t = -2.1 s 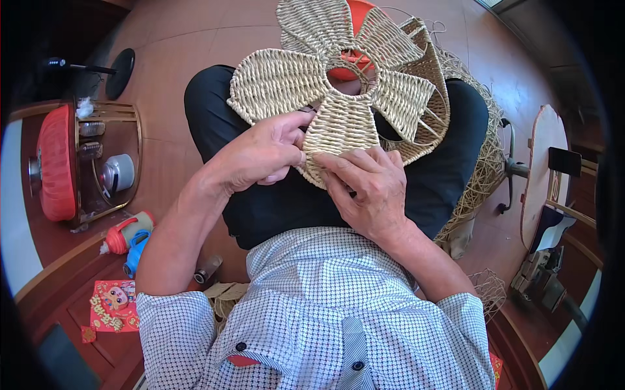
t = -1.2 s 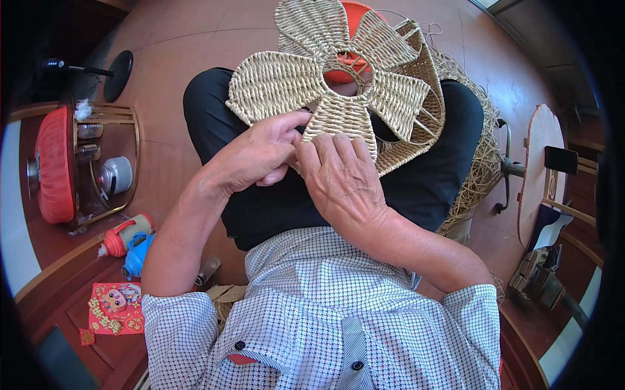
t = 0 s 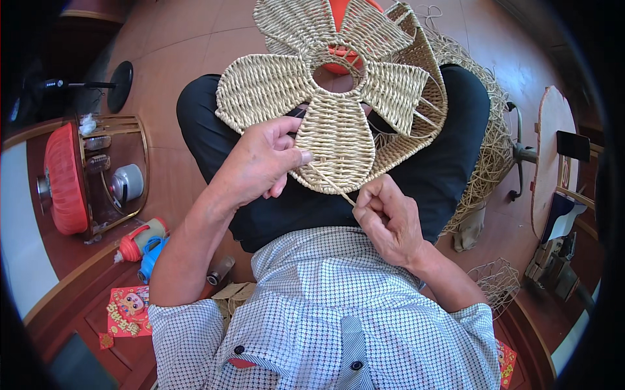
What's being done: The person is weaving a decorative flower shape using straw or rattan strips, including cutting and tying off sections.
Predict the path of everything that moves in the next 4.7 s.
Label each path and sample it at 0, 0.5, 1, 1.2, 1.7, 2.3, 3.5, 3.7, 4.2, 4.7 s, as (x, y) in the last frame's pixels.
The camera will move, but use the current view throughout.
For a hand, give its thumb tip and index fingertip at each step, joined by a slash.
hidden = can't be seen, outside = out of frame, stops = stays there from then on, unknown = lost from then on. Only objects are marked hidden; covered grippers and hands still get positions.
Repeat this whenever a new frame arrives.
straw weaving strand: (334, 186) (344, 178) (361, 158) (333, 132) (325, 154) (326, 157) (345, 159) (349, 161) (342, 156) (344, 160)
left hand: (312, 154)/(313, 134) (318, 157)/(318, 130) (325, 165)/(324, 155) (301, 143)/(300, 130) (289, 163)/(294, 148) (292, 158)/(297, 149) (317, 174)/(332, 158) (314, 171)/(334, 158) (316, 160)/(323, 149) (311, 173)/(329, 159)
right hand: (365, 207)/(365, 202) (377, 189)/(380, 186) (393, 164)/(392, 152) (377, 167)/(377, 155) (352, 180)/(349, 163) (353, 182)/(350, 167) (366, 170)/(347, 162) (364, 170)/(345, 160) (358, 159)/(341, 143) (357, 166)/(338, 150)

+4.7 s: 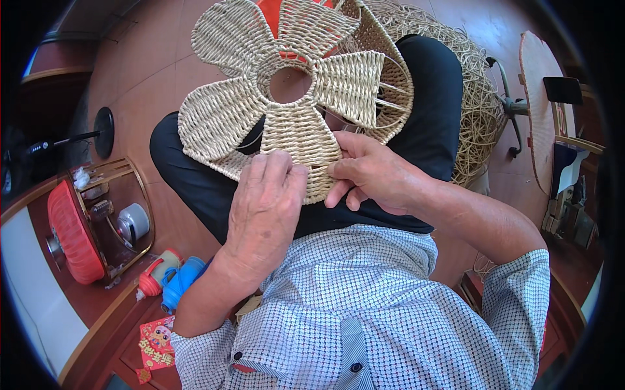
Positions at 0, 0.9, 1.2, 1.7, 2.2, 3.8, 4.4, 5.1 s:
left hand: (286, 188)/(300, 171) (289, 190)/(296, 173) (294, 178)/(298, 168) (294, 176)/(294, 173) (298, 181)/(296, 174) (316, 179)/(325, 163) (316, 173)/(324, 163) (311, 164)/(312, 157)
right hand: (331, 170)/(311, 156) (334, 172)/(311, 155) (331, 169)/(310, 153) (333, 168)/(314, 159) (333, 168)/(318, 168) (338, 161)/(327, 165) (338, 161)/(328, 165) (334, 161)/(321, 162)

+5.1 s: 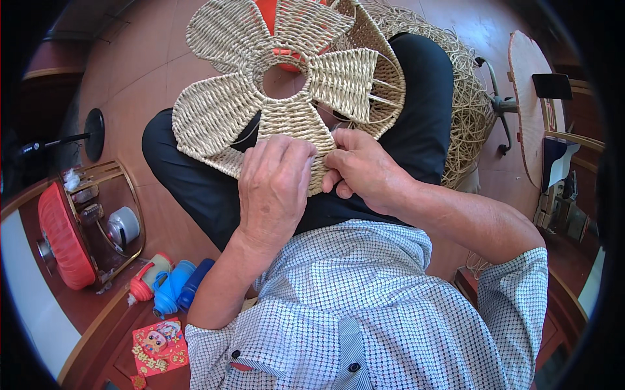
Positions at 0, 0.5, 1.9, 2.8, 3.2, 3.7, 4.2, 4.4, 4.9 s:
straw weaving strand: hidden hidden hidden hidden (325, 152) (287, 165) (324, 145) (334, 148) (341, 155)
left hand: (305, 158)/(306, 152) (305, 157)/(303, 151) (304, 167)/(306, 160) (302, 162)/(304, 158) (305, 160)/(304, 154) (254, 156)/(257, 151) (250, 161)/(249, 151) (256, 161)/(250, 147) (266, 164)/(252, 149)
right hand: (327, 156)/(314, 158) (326, 158)/(314, 147) (327, 161)/(314, 124) (341, 169)/(323, 128) (340, 168)/(336, 124) (329, 152)/(329, 140) (347, 129)/(340, 142) (334, 128)/(336, 142) (340, 137)/(346, 140)

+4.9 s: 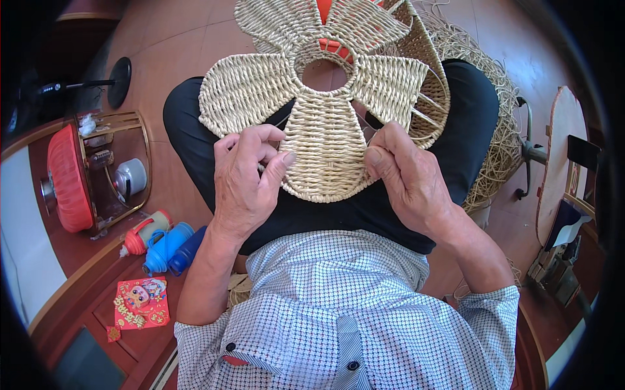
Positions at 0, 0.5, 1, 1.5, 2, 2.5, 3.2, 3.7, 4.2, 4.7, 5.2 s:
woven straw flower basket: (323, 90) (329, 88) (331, 89) (331, 88) (331, 89) (331, 89) (332, 88) stops
straw weaving strand: (367, 168) (371, 157) (343, 134) (358, 140) (347, 161) (346, 163) hidden hidden hidden hidden (368, 161)
left hand: (290, 157)/(278, 137) (326, 165)/(330, 154) (335, 147)/(335, 141) (341, 148)/(345, 141) (329, 164)/(332, 161) (328, 172)/(332, 164) (325, 176)/(342, 164) (324, 184)/(345, 165) (325, 182)/(342, 163) (326, 181)/(341, 165) (330, 165)/(330, 160)
right hand: (371, 151)/(377, 154) (402, 144)/(389, 153) (375, 169)/(382, 145) (358, 161)/(369, 147) (361, 161)/(374, 148) (358, 163)/(373, 150) (362, 158)/(376, 152) (361, 160)/(376, 150) (365, 160)/(375, 148) (367, 161)/(373, 144) (370, 161)/(361, 124)

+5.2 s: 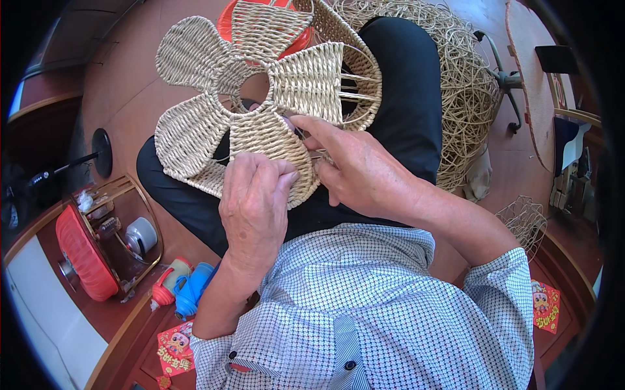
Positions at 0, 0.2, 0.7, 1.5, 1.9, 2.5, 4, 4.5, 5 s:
woven straw flower basket: (265, 100) (264, 100) (257, 105) (249, 110) (251, 109) (254, 107) (261, 106) (259, 104) (257, 108)
left hand: (286, 173)/(283, 169) (288, 175)/(286, 169) (281, 169)/(280, 156) (230, 175)/(228, 163) (240, 168)/(231, 141) (242, 167)/(228, 140) (310, 201)/(290, 170) (314, 202)/(289, 168) (160, 214)/(153, 205)
right hand: (323, 156)/(301, 123) (319, 167)/(296, 152) (333, 154)/(315, 128) (344, 160)/(317, 126) (326, 144)/(313, 129) (325, 165)/(306, 143) (335, 177)/(313, 161) (338, 174)/(310, 159) (335, 163)/(331, 152)

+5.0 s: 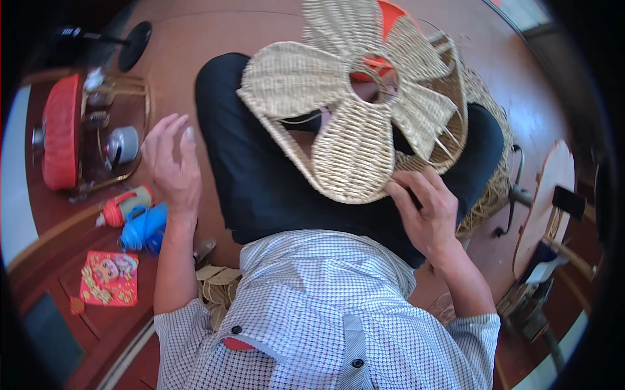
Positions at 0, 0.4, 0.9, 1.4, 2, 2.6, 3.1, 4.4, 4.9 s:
woven straw flower basket: (359, 102) (361, 92) (356, 97) (345, 92) (352, 99) (366, 99) (373, 100) (370, 93) (379, 91)
orange-handled scissors: hidden (249, 191) (257, 191) (231, 187) (163, 175) (334, 242) (346, 219) (187, 158) hidden
straw weaving strand: hidden hidden hidden (396, 191) (391, 185) (389, 179) (386, 184) hidden hidden
left hand: (190, 132)/(187, 119) (227, 170)/(228, 167) (269, 198)/(266, 201) (266, 187)/(266, 192) (158, 160)/(166, 169) (351, 267)/(340, 281) (363, 238)/(354, 252) (193, 149)/(201, 155) (278, 189)/(277, 195)
right hand: (394, 185)/(397, 176) (413, 179)/(417, 185) (421, 186)/(427, 194) (403, 188)/(405, 197) (399, 182)/(401, 191) (399, 180)/(397, 189) (396, 188)/(400, 192) (310, 253)/(288, 218) (453, 98)/(453, 87)

